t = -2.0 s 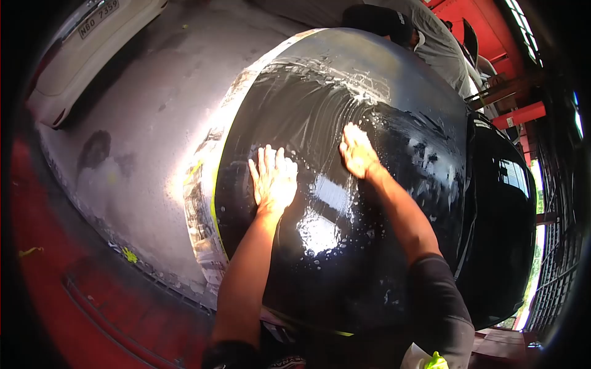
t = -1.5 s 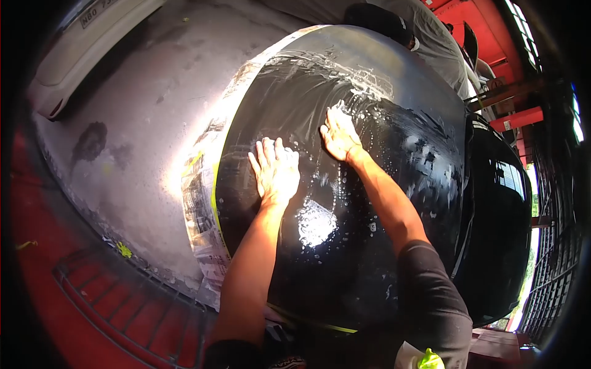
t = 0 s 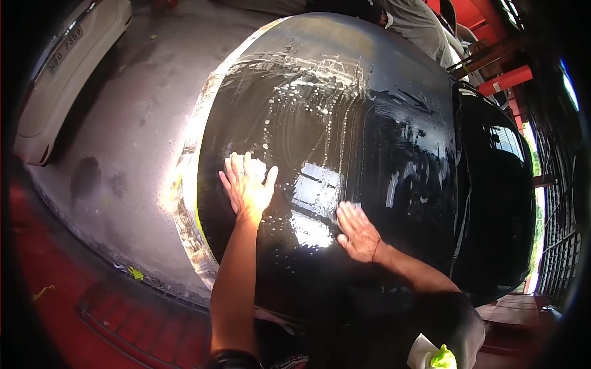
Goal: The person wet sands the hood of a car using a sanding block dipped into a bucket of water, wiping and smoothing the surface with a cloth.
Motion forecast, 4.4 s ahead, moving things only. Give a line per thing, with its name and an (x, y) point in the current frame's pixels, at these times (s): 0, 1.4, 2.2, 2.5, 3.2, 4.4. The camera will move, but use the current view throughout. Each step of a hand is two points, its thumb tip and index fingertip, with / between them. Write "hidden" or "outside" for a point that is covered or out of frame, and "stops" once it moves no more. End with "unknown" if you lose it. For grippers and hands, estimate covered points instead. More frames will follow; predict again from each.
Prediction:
gray sanding pad: (351, 213) (364, 146) (324, 114) (382, 106) (384, 182) (292, 194)
right hand: (341, 234)/(340, 206) (352, 162)/(355, 139) (314, 130)/(317, 112) (367, 105)/(375, 95) (372, 197)/(375, 175) (288, 223)/(279, 198)

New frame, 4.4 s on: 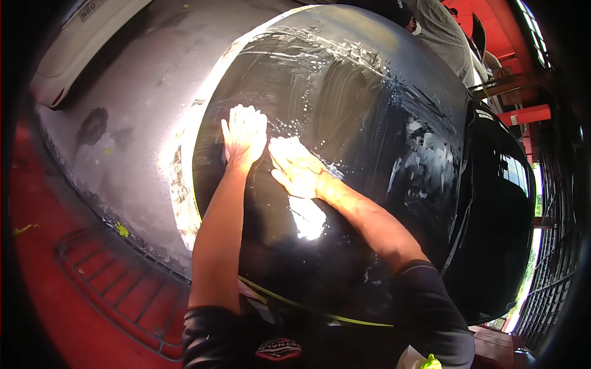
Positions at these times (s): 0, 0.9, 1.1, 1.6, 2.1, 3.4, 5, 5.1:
light blue cloth: (250, 120) (258, 125) (258, 121) (293, 163) (351, 239) (390, 260) (406, 287) (402, 326)
gray sanding pad: (286, 149) (404, 121) (405, 108) (377, 230) (408, 282) (385, 346) (329, 361) (360, 366)
left hand: (264, 120)/(249, 107) (267, 124)/(253, 106) (269, 121)/(255, 108) (303, 169)/(296, 159) (357, 244)/(357, 221) (396, 264)/(402, 254) (420, 285)/(411, 281) (420, 322)/(408, 320)
right hand: (276, 178)/(273, 151) (391, 122)/(400, 112) (392, 105)/(401, 99) (361, 240)/(369, 219) (393, 287)/(410, 271) (380, 348)/(386, 344) (334, 362)/(333, 358) (374, 365)/(373, 357)

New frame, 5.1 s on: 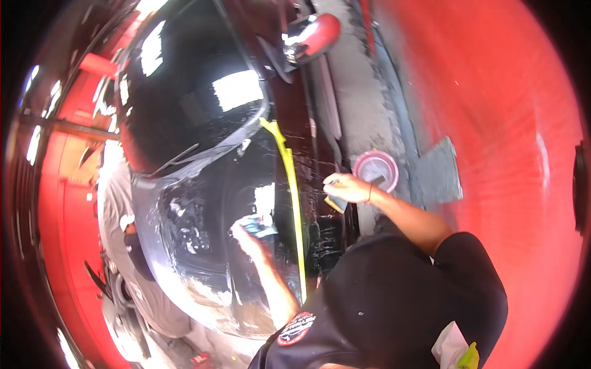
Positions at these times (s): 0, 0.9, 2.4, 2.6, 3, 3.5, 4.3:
light blue cloth: (253, 226) (389, 171) (404, 167) (405, 167) (393, 171) (377, 170) hidden
gray sanding pad: (336, 201) (383, 165) hidden hidden hidden (382, 182) hidden
left hand: (234, 226)/(248, 218) (240, 245)/(226, 251) (263, 286)/(253, 294) (257, 251)/(242, 254) (255, 245)/(239, 251) (252, 250)/(239, 253) (263, 218)/(247, 219)
right hand: (325, 189)/(324, 184) (383, 174)/(392, 164) (407, 168)/(412, 164) (406, 165)/(408, 161) (396, 171)/(401, 172) (381, 174)/(388, 169) (373, 176)/(374, 177)

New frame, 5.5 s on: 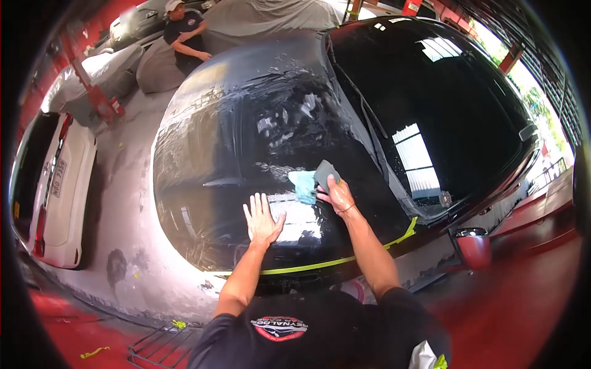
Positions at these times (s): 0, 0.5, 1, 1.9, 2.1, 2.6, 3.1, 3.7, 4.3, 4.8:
light blue cloth: (303, 185) (315, 170) (265, 153) (275, 133) stops
gray sanding pad: (326, 175) (387, 209) (334, 128) (351, 143) (323, 87) (320, 83) (330, 101) (344, 125) (355, 176) (331, 163)
left hand: (284, 213)/(262, 194) (323, 176)/(309, 160) (273, 152)/(259, 145) (282, 135)/(276, 125) stops
right hand: (331, 175)/(327, 175) (383, 219)/(387, 200) (326, 140)/(331, 127) (338, 144)/(347, 131) (316, 93)/(325, 86) (312, 86)/(321, 79) (321, 108)/(327, 97) (337, 134)/(344, 122) (352, 192)/(348, 176) (334, 186)/(330, 170)

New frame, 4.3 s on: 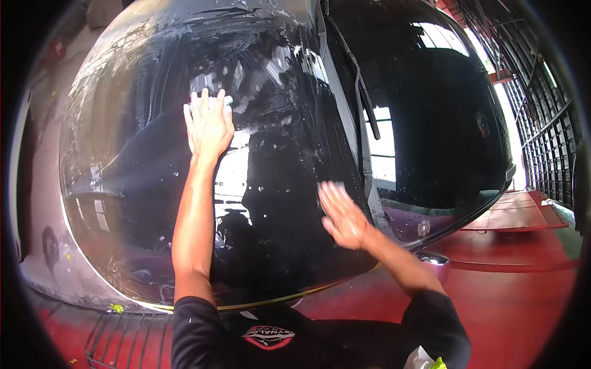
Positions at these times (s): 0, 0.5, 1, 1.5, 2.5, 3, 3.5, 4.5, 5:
gray sanding pad: (333, 196) (302, 173) (334, 206) (333, 150) (291, 32) (280, 30) (278, 41) (267, 56) (279, 82)
right hand: (326, 221)/(323, 193) (303, 212)/(299, 183) (315, 221)/(323, 189) (322, 169)/(328, 141) (279, 41)/(287, 32) (266, 40)/(277, 27) (265, 54)/(274, 39) (258, 77)/(261, 58) (273, 107)/(275, 86)

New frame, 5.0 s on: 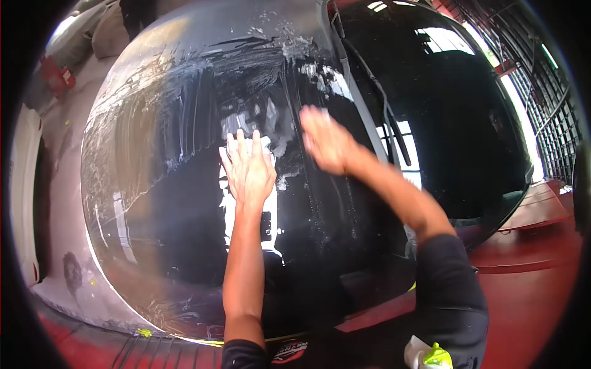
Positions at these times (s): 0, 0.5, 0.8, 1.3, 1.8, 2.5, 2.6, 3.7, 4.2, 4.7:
light blue cloth: (252, 147) (255, 147) (253, 146) (255, 145) (255, 141) (419, 260) (421, 269) (324, 43) (134, 117) (207, 153)
gray sanding pad: (315, 120) (345, 129) (352, 115) (337, 72) (364, 203) (461, 213) (459, 213) (445, 191) stops
left hand: (264, 152)/(253, 131) (286, 160)/(257, 132) (285, 158)/(254, 131) (266, 151)/(256, 130) (261, 148)/(248, 130) (414, 265)/(424, 249) (415, 273)/(426, 258) (326, 47)/(319, 37) (139, 106)/(131, 109) (195, 140)/(196, 136)
right hand: (312, 147)/(310, 124) (334, 149)/(340, 124) (338, 128)/(346, 108) (323, 78)/(333, 68) (358, 218)/(357, 191) (456, 215)/(465, 206) (454, 214)/(464, 205) (439, 202)/(446, 194) stops

